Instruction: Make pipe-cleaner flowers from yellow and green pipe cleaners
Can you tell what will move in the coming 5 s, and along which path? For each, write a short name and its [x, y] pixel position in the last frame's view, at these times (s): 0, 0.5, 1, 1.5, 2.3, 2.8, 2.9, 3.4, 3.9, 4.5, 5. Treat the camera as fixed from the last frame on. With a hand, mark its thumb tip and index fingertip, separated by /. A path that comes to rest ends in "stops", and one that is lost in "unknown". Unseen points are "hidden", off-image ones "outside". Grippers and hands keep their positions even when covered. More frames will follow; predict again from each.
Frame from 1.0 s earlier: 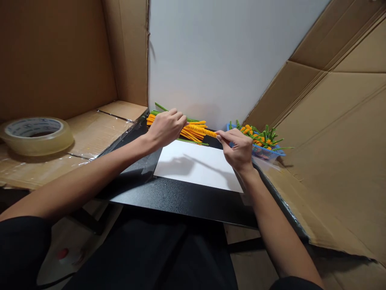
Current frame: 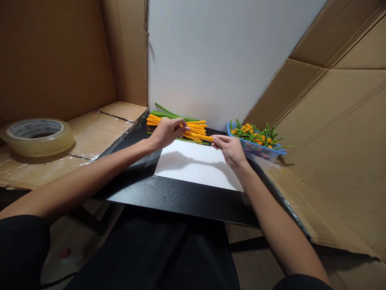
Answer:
coiled yellow pipe cleaner: [200, 136] [198, 136] [199, 136] [199, 137] [200, 136] [201, 131] [201, 131] [193, 142] [193, 145] [194, 145] [193, 151]
thin wooden stick: [198, 135] [197, 135] [197, 136] [197, 137] [198, 135] [199, 130] [199, 131] [192, 142] [192, 145] [193, 145] hidden
left hand: [191, 127]/[186, 131] [188, 125]/[183, 127] [186, 133]/[188, 128] [184, 133]/[180, 138] [185, 130]/[190, 127] [186, 125]/[187, 125] [184, 126]/[186, 128] [177, 138]/[179, 141] [178, 142]/[178, 145] [183, 143]/[184, 146] [184, 147]/[183, 151]
right hand: [210, 137]/[210, 137] [209, 139]/[208, 138] [208, 142]/[208, 140] [209, 139]/[209, 139] [211, 139]/[208, 139] [214, 136]/[211, 134] [213, 137]/[210, 134] [205, 146]/[203, 143] [203, 150]/[202, 146] [203, 148]/[203, 145] [194, 153]/[194, 153]

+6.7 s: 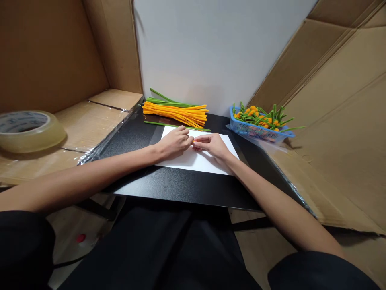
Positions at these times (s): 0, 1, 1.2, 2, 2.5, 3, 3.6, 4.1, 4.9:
coiled yellow pipe cleaner: [192, 143] [194, 141] [195, 141] [193, 146] [187, 134] [182, 135] [176, 136] [176, 136] [180, 136]
thin wooden stick: hidden hidden hidden hidden [195, 134] [197, 125] [222, 131] [223, 131] [235, 133]
green pipe cleaner: [176, 126] [176, 126] [176, 126] [176, 126] [176, 126] [176, 126] [181, 125] [189, 113] [252, 111]
left hand: [184, 142]/[186, 144] [188, 140]/[187, 142] [187, 140]/[188, 142] [188, 141]/[190, 146] [185, 134]/[184, 133] [177, 129]/[181, 131] [175, 122]/[175, 119] [168, 111]/[170, 112] [186, 141]/[187, 137]
right hand: [191, 144]/[191, 143] [196, 146]/[192, 142] [196, 145]/[190, 140] [193, 146]/[194, 140] [200, 136]/[201, 141] [208, 128]/[210, 135] [236, 136]/[235, 139] [233, 132]/[232, 133] [199, 128]/[200, 129]

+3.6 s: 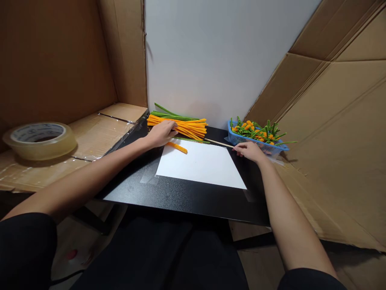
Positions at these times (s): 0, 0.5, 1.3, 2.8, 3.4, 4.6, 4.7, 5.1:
coiled yellow pipe cleaner: [177, 147] [177, 147] [181, 148] [194, 144] [194, 143] [193, 143] [195, 143] [196, 143]
thin wooden stick: [220, 143] [221, 144] [229, 149] stops
green pipe cleaner: [182, 138] [190, 127] [245, 128] [231, 132] [226, 133] [219, 136] [218, 136] [214, 136]
left hand: [176, 134]/[176, 132] [170, 124]/[172, 125] [187, 153]/[187, 149] [195, 150]/[191, 149] [196, 147]/[191, 148] [195, 146]/[191, 148] [196, 146]/[192, 148] [198, 146]/[195, 147]
right hand: [234, 149]/[233, 151] [230, 144]/[229, 146] [199, 141]/[200, 142] [198, 140]/[200, 144] [202, 136]/[204, 139] stops

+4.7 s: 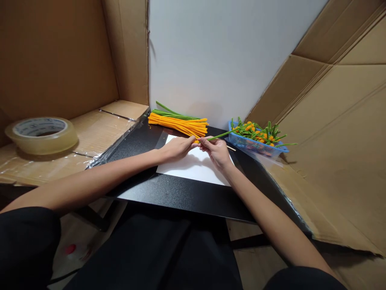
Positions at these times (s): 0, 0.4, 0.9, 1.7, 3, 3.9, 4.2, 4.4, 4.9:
coiled yellow pipe cleaner: [195, 142] [197, 142] [203, 137] [188, 153] [185, 153] [184, 154] [182, 153] [183, 155] [184, 157]
green pipe cleaner: [219, 135] [216, 135] [217, 135] [199, 158] [196, 158] [195, 159] [190, 161] [192, 159] [193, 163]
left hand: [197, 145]/[193, 146] [199, 145]/[196, 146] [189, 136]/[188, 137] [200, 132]/[196, 133] [198, 142]/[193, 141] [201, 143]/[196, 142] [201, 140]/[195, 140] [201, 142]/[195, 142] [196, 145]/[193, 146]
right hand: [201, 137]/[201, 141] [201, 136]/[203, 139] [229, 129]/[230, 131] [205, 136]/[202, 133] [206, 138]/[199, 130] [202, 143]/[197, 144] [198, 143]/[200, 136] [202, 142]/[201, 138] [197, 144]/[199, 138]

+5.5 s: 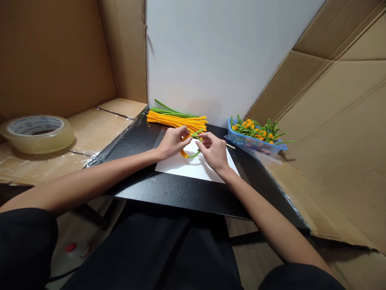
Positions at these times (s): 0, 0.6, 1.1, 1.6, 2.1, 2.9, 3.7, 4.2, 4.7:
coiled yellow pipe cleaner: [183, 152] [187, 152] [187, 153] [188, 144] [187, 143] [189, 144] [191, 145] [203, 138] [196, 141]
green pipe cleaner: [192, 156] [196, 155] [196, 156] [198, 148] [196, 147] [197, 148] [198, 150] [196, 135] [190, 142]
left hand: [192, 139]/[189, 139] [195, 142]/[193, 141] [197, 145]/[195, 141] [195, 139]/[195, 139] [193, 135]/[193, 133] [196, 140]/[195, 136] [195, 138]/[190, 138] [182, 133]/[184, 130] [188, 143]/[184, 143]
right hand: [196, 141]/[197, 138] [203, 138]/[197, 139] [200, 140]/[196, 141] [205, 138]/[202, 140] [200, 138]/[203, 135] [203, 137]/[202, 132] [201, 139]/[201, 134] [213, 137]/[209, 138] [211, 144]/[207, 146]

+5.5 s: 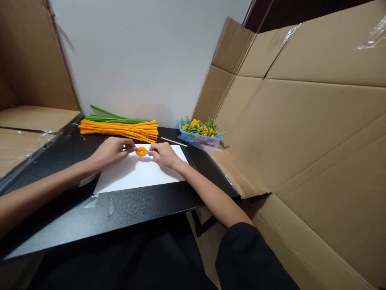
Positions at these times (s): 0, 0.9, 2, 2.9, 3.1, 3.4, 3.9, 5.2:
coiled yellow pipe cleaner: [141, 151] [145, 152] [149, 144] stops
green pipe cleaner: [135, 151] [156, 163] [153, 164] hidden hidden hidden hidden [144, 147]
left hand: [137, 148]/[135, 151] [141, 147]/[140, 151] [142, 146]/[144, 148] [142, 152]/[143, 150] [142, 148]/[143, 150] [147, 148]/[143, 148] [141, 145]/[142, 147] unknown
right hand: [149, 152]/[150, 156] [146, 153]/[143, 153] [147, 146]/[150, 148] [143, 143]/[150, 144] [146, 144]/[151, 145] [146, 144]/[151, 146] [142, 147]/[147, 144] [143, 150]/[145, 144]

